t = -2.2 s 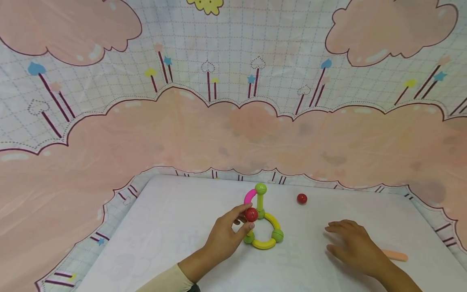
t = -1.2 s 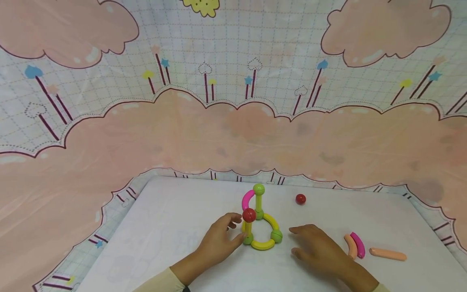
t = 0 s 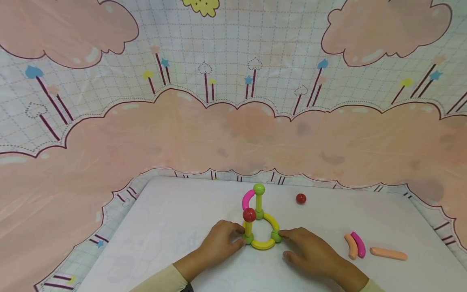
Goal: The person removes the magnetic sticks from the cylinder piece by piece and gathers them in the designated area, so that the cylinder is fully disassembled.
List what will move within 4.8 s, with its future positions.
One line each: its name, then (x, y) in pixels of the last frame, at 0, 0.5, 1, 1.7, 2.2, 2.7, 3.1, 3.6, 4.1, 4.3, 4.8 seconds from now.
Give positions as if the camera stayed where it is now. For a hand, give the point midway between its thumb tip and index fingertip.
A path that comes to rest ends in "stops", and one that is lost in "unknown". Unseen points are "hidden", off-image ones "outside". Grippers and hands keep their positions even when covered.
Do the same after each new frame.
pink curved magnetic stick: (247, 199) (246, 200) (246, 204) (247, 210) (247, 210) (247, 210) (246, 209) stops
red magnetic ball: (249, 215) (250, 216) (254, 219) (260, 223) stops
green magnetic ball: (259, 189) (257, 189) (254, 191) (251, 194) stops
left hand: (240, 237) (240, 238) (243, 243) (247, 248) (245, 241) (240, 213) (244, 213) stops
right hand: (275, 245) (275, 243) (275, 240) (274, 235) (273, 231) (261, 222) (255, 223) stops

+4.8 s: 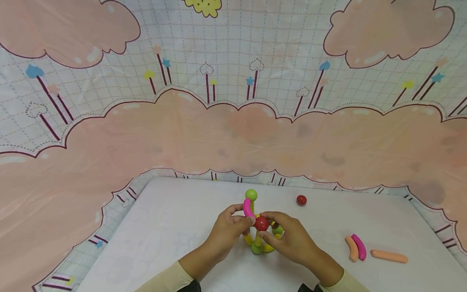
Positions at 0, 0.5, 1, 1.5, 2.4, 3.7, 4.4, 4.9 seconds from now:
left hand: (247, 212) (246, 211) (244, 211) (244, 211) (241, 208) (238, 208) (238, 203) (237, 203)
right hand: (255, 225) (255, 225) (256, 219) (257, 201) (246, 198) stops

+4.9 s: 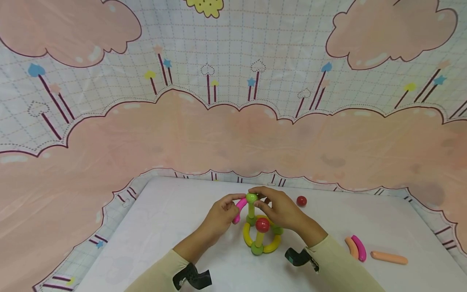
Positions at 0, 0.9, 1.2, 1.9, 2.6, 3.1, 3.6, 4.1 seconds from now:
pink curved magnetic stick: (239, 208) (237, 209) (239, 213) (229, 217) (226, 227) (223, 231) (221, 234) (219, 234)
left hand: (238, 203) (235, 206) (237, 209) (225, 214) (221, 225) (219, 230) (218, 232) (216, 234)
right hand: (247, 199) (246, 201) (248, 199) (249, 200) (253, 201) (263, 206) (267, 221) (267, 236)

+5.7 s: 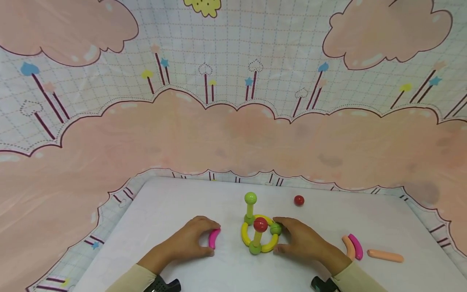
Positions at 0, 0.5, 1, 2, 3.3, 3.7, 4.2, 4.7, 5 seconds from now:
pink curved magnetic stick: (213, 238) (205, 235) (196, 233) (180, 228) hidden (177, 228) stops
left hand: (212, 239) (204, 237) (195, 235) (179, 229) (204, 223) (230, 230) (249, 236) (256, 234) (256, 234)

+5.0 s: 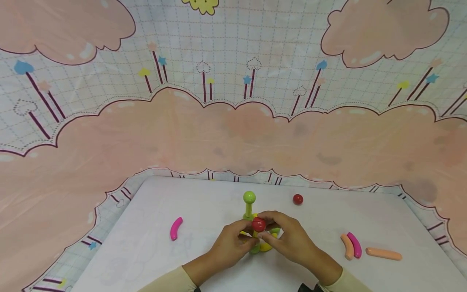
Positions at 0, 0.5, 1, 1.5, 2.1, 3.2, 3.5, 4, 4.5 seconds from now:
red magnetic ball: (259, 225) (261, 219) (269, 213) (283, 206) (298, 196) (309, 195) (309, 196) stops
right hand: (254, 226) (255, 223) (264, 216) (277, 208) (294, 198) (304, 195) (304, 197) stops

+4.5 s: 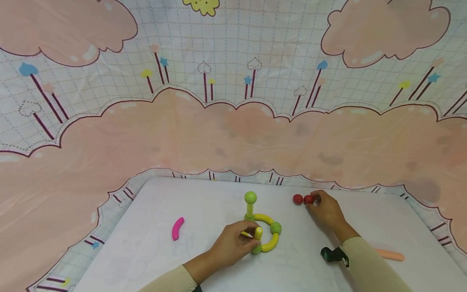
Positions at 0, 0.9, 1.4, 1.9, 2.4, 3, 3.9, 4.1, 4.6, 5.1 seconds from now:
green magnetic ball: (250, 197) (250, 197) (250, 197) (250, 197) (254, 196) (253, 194) (271, 189) (274, 188) (283, 187) (288, 189)
left hand: (256, 237) (239, 212) (243, 205) (248, 203) stops
right hand: (304, 200) (290, 191) (268, 193) (255, 196) (250, 198) (249, 196) (265, 190) (268, 189) (277, 187) (282, 190)

